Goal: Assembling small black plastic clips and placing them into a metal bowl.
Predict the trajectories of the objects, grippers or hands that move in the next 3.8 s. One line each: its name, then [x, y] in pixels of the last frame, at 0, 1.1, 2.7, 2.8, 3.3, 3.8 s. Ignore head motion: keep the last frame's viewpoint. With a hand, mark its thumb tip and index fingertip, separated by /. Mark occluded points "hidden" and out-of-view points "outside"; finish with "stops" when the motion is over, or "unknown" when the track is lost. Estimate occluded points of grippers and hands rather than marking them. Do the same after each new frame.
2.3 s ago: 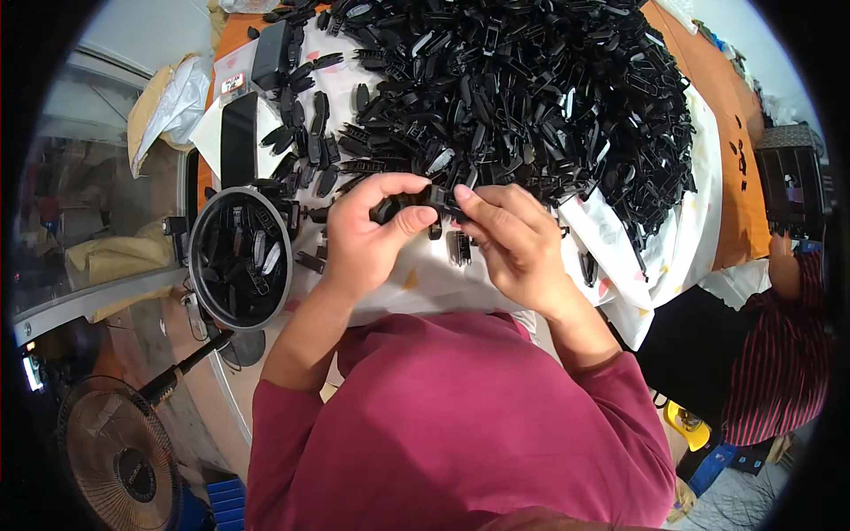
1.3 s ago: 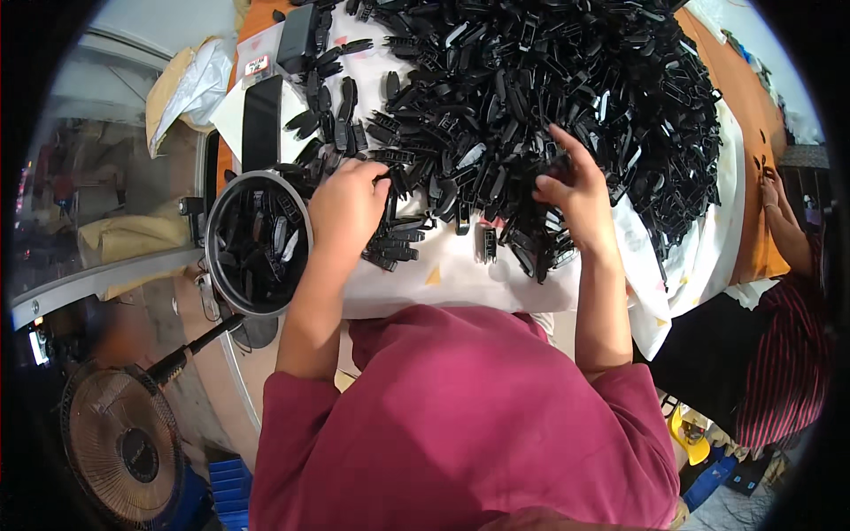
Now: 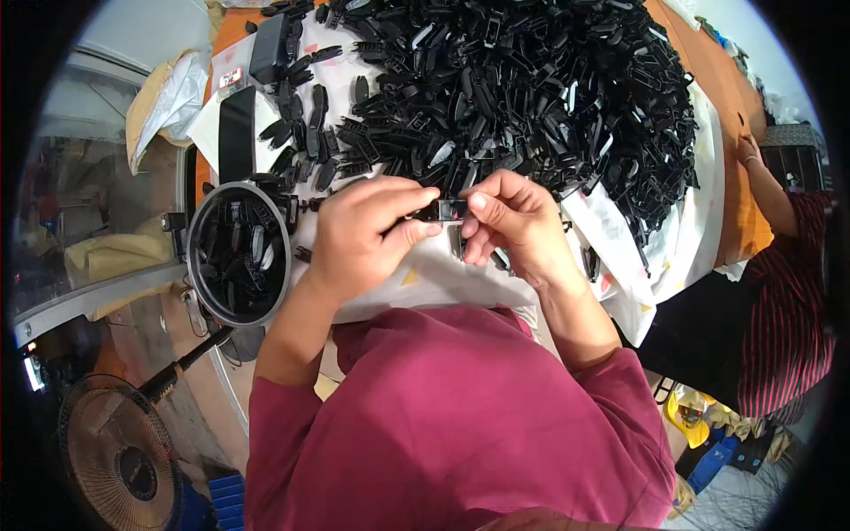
round metal bowl: [239, 254] [244, 250] [257, 257] stops
black plastic clip: hidden hidden hidden hidden [364, 155] [436, 188]
left hand: [429, 225]/[430, 195] [178, 229]/[176, 224] [211, 255]/[206, 241] [249, 188]/[235, 184] [347, 148]/[353, 139] [426, 208]/[430, 168]
right hand: [472, 194]/[463, 199] [457, 240]/[454, 222] [466, 236]/[463, 226] [486, 202]/[485, 189] [437, 188]/[434, 173] [472, 172]/[464, 153]

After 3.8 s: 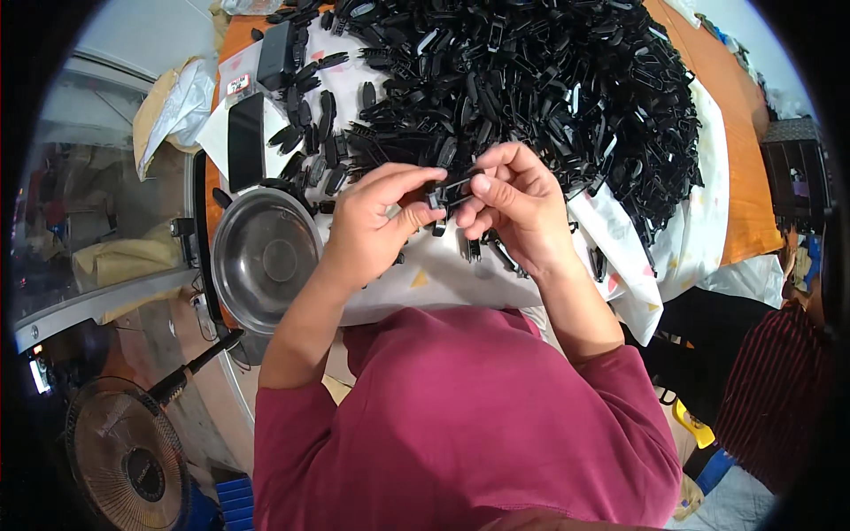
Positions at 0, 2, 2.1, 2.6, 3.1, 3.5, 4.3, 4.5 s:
black plastic clip: hidden hidden hidden [479, 183] [472, 189] [452, 220] hidden hidden
black plastic clip: hidden hidden hidden hidden hidden hidden [460, 155] [474, 172]
left hand: [436, 213]/[439, 173] [443, 162]/[430, 155] [447, 163]/[436, 154] [468, 199]/[466, 166] [467, 193]/[472, 171] [420, 205]/[436, 200] [457, 165]/[441, 152] [468, 181]/[458, 165]
right hand: [481, 177]/[472, 158] [496, 174]/[496, 156] [511, 166]/[505, 158] [517, 175]/[501, 172] [486, 190]/[480, 181] [450, 234]/[460, 223] [497, 167]/[491, 162] [498, 166]/[486, 164]

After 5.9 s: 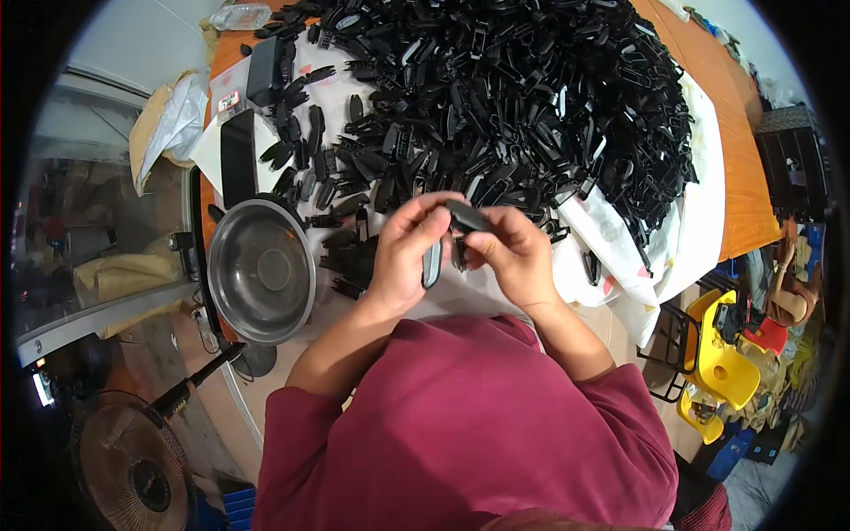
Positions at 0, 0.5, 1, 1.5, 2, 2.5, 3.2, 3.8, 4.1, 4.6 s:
black plastic clip: hidden hidden [427, 158] [455, 200] [446, 224] hidden hidden hidden hidden hidden
black plastic clip: hidden hidden hidden hidden hidden hidden [428, 172] [456, 190] [461, 193] [461, 199]
left hand: [441, 212]/[459, 200] [302, 222]/[289, 210] [416, 169]/[409, 155] [445, 213]/[437, 183] [419, 213]/[435, 208] [400, 137]/[383, 135] [431, 186]/[434, 160] [460, 201]/[452, 179] [467, 210]/[454, 181] [467, 211]/[467, 183]
right hand: [470, 237]/[472, 222] [494, 177]/[487, 163] [479, 199]/[481, 174] [496, 219]/[477, 187] [449, 240]/[458, 211] [465, 167]/[474, 146] [507, 167]/[498, 155] [478, 206]/[472, 180] [494, 208]/[482, 179] [476, 225]/[481, 190]

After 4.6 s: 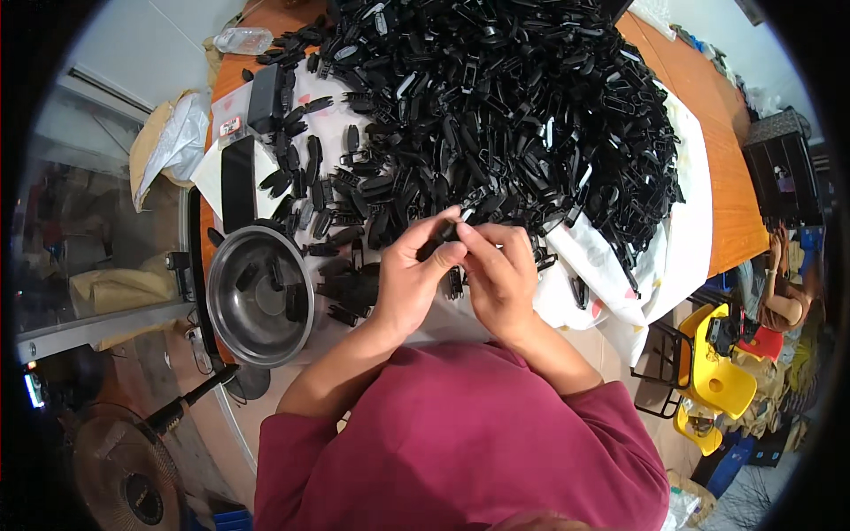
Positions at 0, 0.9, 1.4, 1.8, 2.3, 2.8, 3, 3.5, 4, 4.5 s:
black plastic clip: hidden hidden [426, 202] [459, 216] [462, 235] [446, 250] [428, 248] hidden hidden hidden
left hand: [454, 242]/[455, 216] [377, 198]/[372, 184] [426, 212]/[413, 193] [456, 240]/[439, 216] [456, 255]/[446, 224] [430, 245]/[444, 233] [410, 243]/[427, 235] [373, 175]/[370, 181] [393, 186]/[375, 187] [403, 212]/[397, 181]
right hand: [463, 255]/[467, 222] [474, 207]/[474, 188] [466, 215]/[465, 189] [470, 232]/[478, 200] [497, 254]/[483, 226] [450, 268]/[459, 251] [429, 268]/[435, 259] [423, 201]/[441, 186] [451, 201]/[459, 179] [427, 219]/[436, 198]

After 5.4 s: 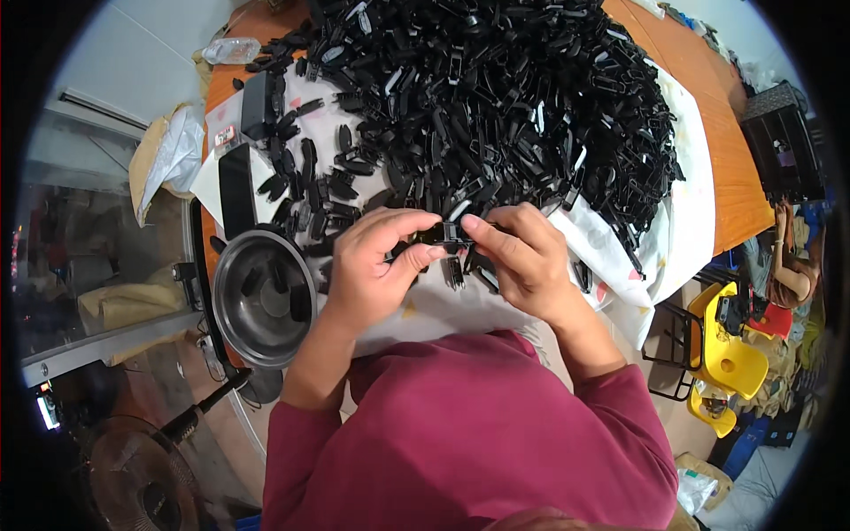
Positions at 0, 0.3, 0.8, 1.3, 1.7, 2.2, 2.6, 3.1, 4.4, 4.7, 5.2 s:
black plastic clip: [449, 235] [443, 228] [400, 276] hidden hidden hidden hidden hidden hidden hidden hidden
black plastic clip: hidden hidden hidden hidden hidden [377, 219] [399, 221] [430, 232] hidden hidden hidden
left hand: [437, 248]/[429, 219] [441, 249]/[436, 213] [374, 281]/[380, 260] [351, 218]/[345, 212] [370, 200]/[365, 188] [371, 230]/[373, 199] [411, 235]/[400, 207] [427, 245]/[415, 216] [388, 185]/[391, 184] [401, 183]/[377, 184] [408, 187]/[390, 180]
right hand: [486, 245]/[470, 218] [466, 256]/[451, 236] [426, 285]/[425, 257] [399, 221]/[413, 206] [457, 220]/[446, 209] [424, 235]/[430, 223] [456, 200]/[458, 182] [455, 221]/[451, 219] [473, 198]/[473, 188] [471, 193]/[468, 187] [468, 178]/[464, 162]

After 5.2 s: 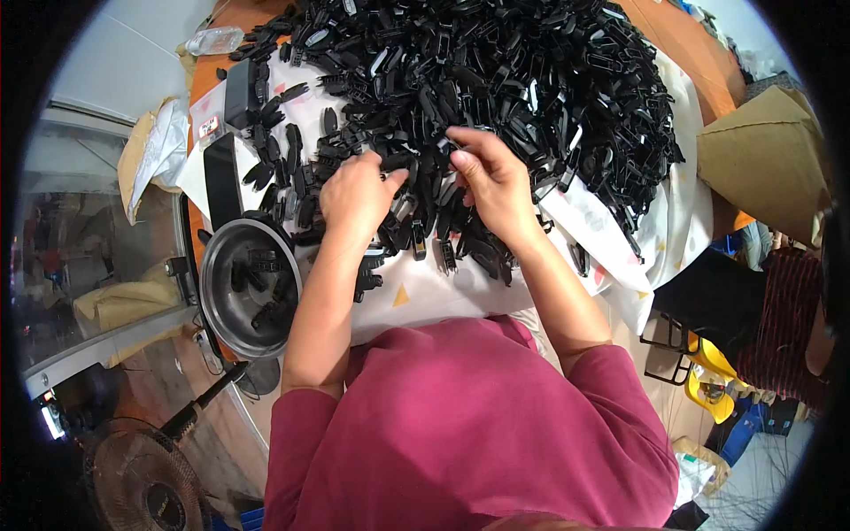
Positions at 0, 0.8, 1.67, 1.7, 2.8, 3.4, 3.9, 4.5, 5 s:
black plastic clip: hidden [426, 176] [443, 199] [444, 201] [412, 220] hidden hidden hidden hidden
black plastic clip: hidden hidden hidden hidden hidden hidden hidden [361, 182] [400, 199]
black plastic clip half: hidden hidden hidden hidden hidden hidden [502, 140] [408, 174] [431, 197]
left hand: [396, 169]/[377, 162] [426, 193]/[422, 163] [445, 220]/[435, 179] [443, 220]/[434, 181] [392, 182]/[398, 178] [362, 173]/[357, 165] [344, 171]/[342, 156] [360, 200]/[352, 173] [400, 219]/[388, 186]
right hand: [458, 158]/[452, 142] [443, 191]/[441, 160] [471, 218]/[460, 180] [469, 222]/[458, 185] [443, 229]/[445, 222] [471, 139]/[476, 119] [491, 150]/[497, 128] [406, 184]/[406, 164] [459, 174]/[436, 178]

